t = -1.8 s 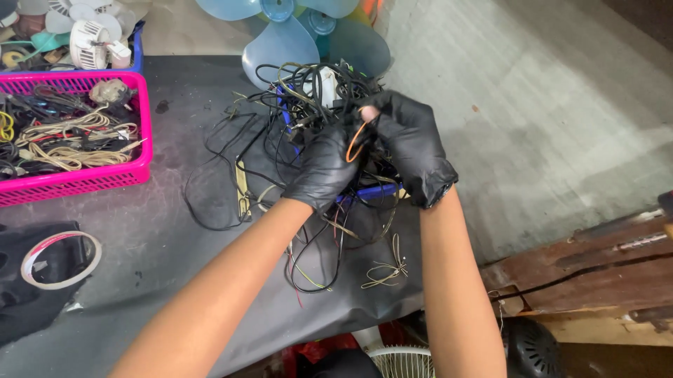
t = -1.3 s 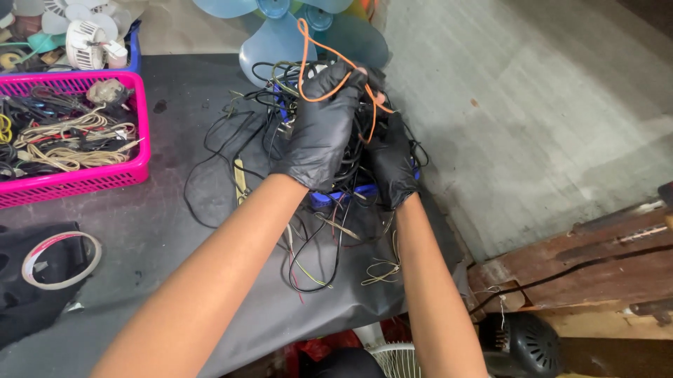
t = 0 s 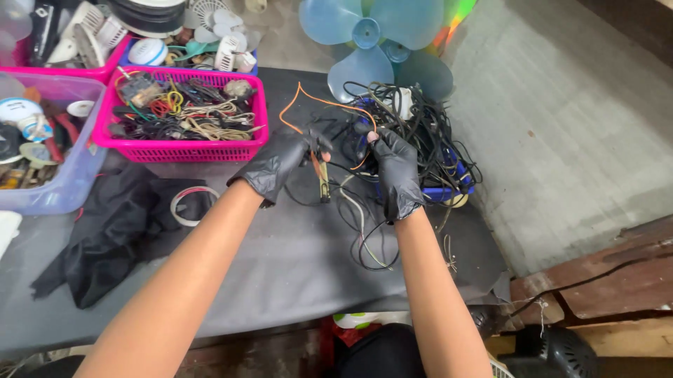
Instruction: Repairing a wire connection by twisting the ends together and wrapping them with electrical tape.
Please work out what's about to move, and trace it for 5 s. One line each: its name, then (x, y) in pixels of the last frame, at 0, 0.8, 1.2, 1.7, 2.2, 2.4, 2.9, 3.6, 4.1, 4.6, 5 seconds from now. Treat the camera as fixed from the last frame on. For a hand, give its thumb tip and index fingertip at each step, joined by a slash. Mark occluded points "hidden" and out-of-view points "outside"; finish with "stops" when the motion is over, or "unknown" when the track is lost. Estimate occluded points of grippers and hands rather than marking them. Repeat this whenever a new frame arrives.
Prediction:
thin orange wire: (321, 105) (280, 138) (277, 132) (277, 154) (274, 174) (276, 174) (268, 173) (265, 167) (266, 165) (274, 163) (262, 165)
left hand: (323, 141)/(329, 142) (272, 178)/(275, 174) (260, 152)/(266, 124) (269, 146)/(274, 134) (280, 149)/(276, 145) (279, 148)/(275, 143) (266, 139)/(266, 140) (262, 137)/(264, 142) (265, 138)/(264, 142) (259, 139)/(263, 139) (261, 139)/(258, 130)
right hand: (368, 131)/(367, 128) (306, 150)/(308, 143) (295, 153)/(299, 149) (286, 156)/(292, 153) (271, 162)/(277, 157) (269, 160)/(275, 155) (264, 162)/(267, 159) (257, 178)/(265, 172) (261, 169)/(266, 171) (264, 159)/(264, 163) (248, 176)/(249, 176)

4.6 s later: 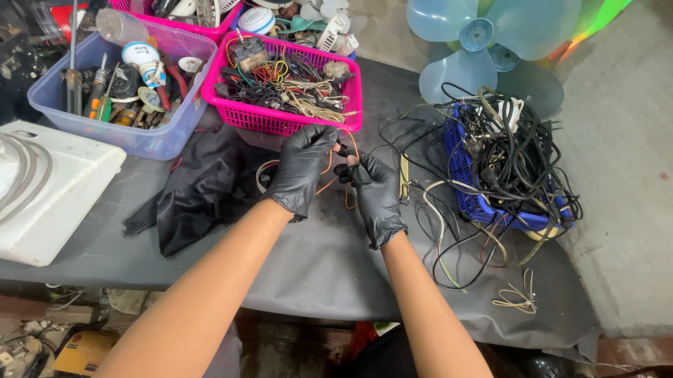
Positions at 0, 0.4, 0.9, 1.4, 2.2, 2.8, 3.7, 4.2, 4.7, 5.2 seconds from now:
thin orange wire: (345, 158) (335, 158) (349, 156) (347, 156) (338, 154) (338, 160) (333, 172) (337, 177) (335, 165) (329, 159)
left hand: (332, 130)/(336, 131) (339, 131)/(337, 121) (349, 145)/(345, 134) (335, 142)/(336, 135) (332, 144)/(332, 142) (337, 142)/(334, 139) (340, 140)/(342, 125) (341, 140)/(340, 129) (335, 130)/(333, 123) (338, 127)/(331, 110)
right hand: (341, 152)/(338, 156) (320, 167)/(320, 167) (334, 161)/(326, 172) (343, 158)/(339, 165) (340, 155)/(340, 158) (333, 158)/(336, 161) (331, 159)/(338, 163) (338, 160)/(339, 163) (326, 166)/(332, 163) (327, 170)/(325, 165)

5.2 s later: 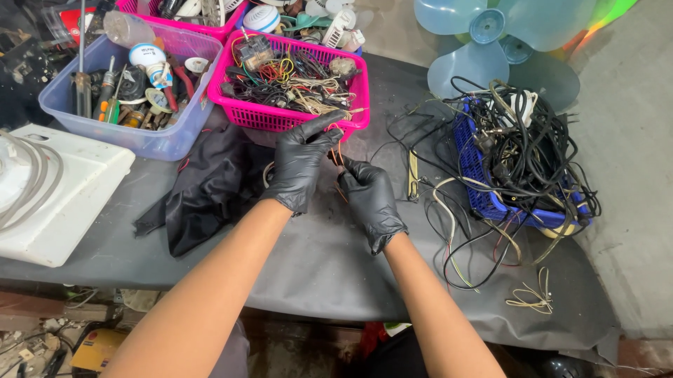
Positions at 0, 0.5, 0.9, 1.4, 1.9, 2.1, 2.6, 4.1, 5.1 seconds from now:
thin orange wire: (338, 156) (337, 153) (354, 172) (359, 155) (363, 149) (360, 146) (359, 156) (351, 172) (341, 164)
left hand: (346, 124)/(339, 107) (333, 122)/(338, 111) (348, 170)/(354, 162) (345, 156)/(349, 162) (355, 151)/(358, 157) (350, 152)/(355, 157) (355, 158)/(354, 158) (363, 155)/(365, 153) (360, 135)/(363, 138)
right hand: (335, 168)/(334, 163) (342, 172)/(341, 170) (354, 174)/(355, 168) (366, 159)/(366, 156) (365, 155)/(371, 151) (366, 152)/(369, 155) (357, 151)/(355, 156) (353, 158)/(360, 159) (331, 156)/(348, 144)

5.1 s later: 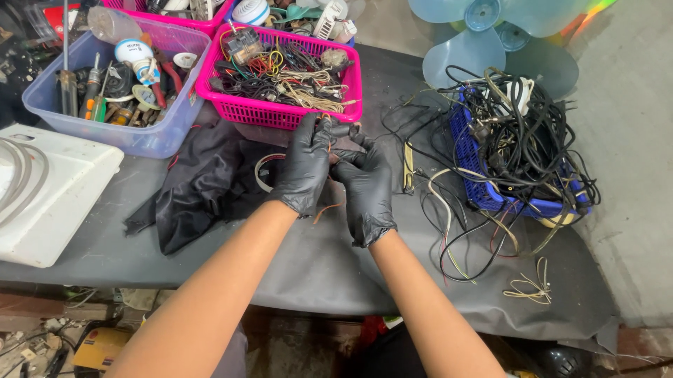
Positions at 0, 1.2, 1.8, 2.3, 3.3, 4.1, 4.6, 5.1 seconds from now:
thin orange wire: (332, 158) (324, 151) (306, 156) (333, 157) (349, 137) (347, 136) (359, 143) (365, 143)
left hand: (352, 128)/(355, 131) (322, 111)/(333, 129) (308, 109)/(313, 117) (328, 124)/(336, 134) (359, 148)/(360, 142) (346, 134)/(346, 146) (355, 149)/(349, 162) (353, 153)/(355, 167)
right hand: (321, 149)/(339, 137) (328, 159)/(331, 174) (330, 160)/(336, 159) (338, 151)/(338, 149) (345, 149)/(348, 146) (349, 147)/(359, 139) (348, 146)/(352, 140) (354, 146)/(362, 138)

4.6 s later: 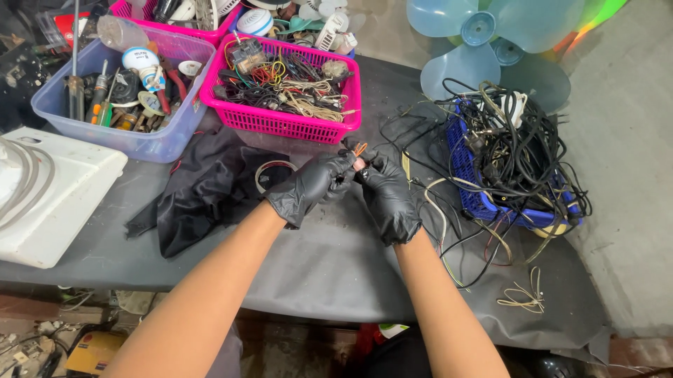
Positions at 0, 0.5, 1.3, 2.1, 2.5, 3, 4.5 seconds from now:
thin orange wire: (359, 151) (365, 152) (347, 172) (343, 174) (349, 174) (343, 171) (324, 154)
left hand: (355, 157)/(349, 169) (353, 161)/(355, 175) (349, 166)/(345, 163) (340, 171)/(338, 173) (336, 182)/(337, 174) (331, 179)/(331, 176) (292, 170)/(290, 168)
right hand: (349, 155)/(352, 148) (354, 154)/(362, 147) (343, 175)/(340, 152) (356, 191)/(356, 180) (354, 179)/(360, 185) (357, 186)/(354, 177) (350, 173)/(363, 155)

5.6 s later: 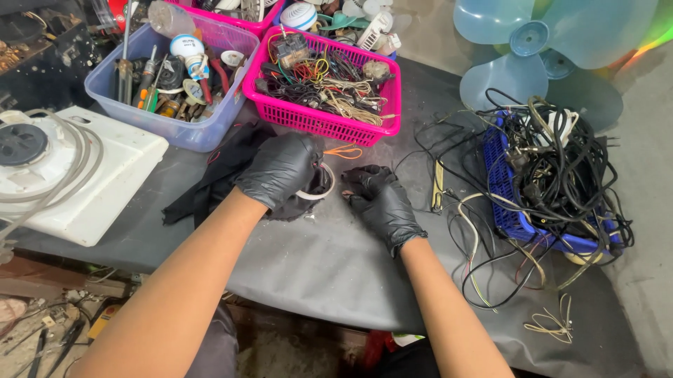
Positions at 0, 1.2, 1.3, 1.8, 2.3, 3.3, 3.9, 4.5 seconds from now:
thin orange wire: (341, 152) (339, 146) (343, 144) (360, 145) (368, 153) (385, 164) (390, 162) (383, 158)
thin roll of tape: (314, 181) (328, 174) (335, 172) (359, 175) (363, 182) (361, 189) (370, 190) (367, 181)
left hand: (313, 161)/(312, 160) (313, 160)/(312, 160) (318, 157)/(317, 158) (331, 163)/(335, 161) (337, 163)/(339, 158) (354, 163)/(362, 155) (358, 164)/(374, 152) (365, 173)/(370, 170)
right hand: (343, 193)/(347, 172) (344, 189)/(334, 176) (346, 191)/(338, 180) (361, 180)/(363, 178) (356, 169)/(361, 173) (358, 163)/(357, 168) (373, 162)/(370, 168) (346, 161)/(352, 167)

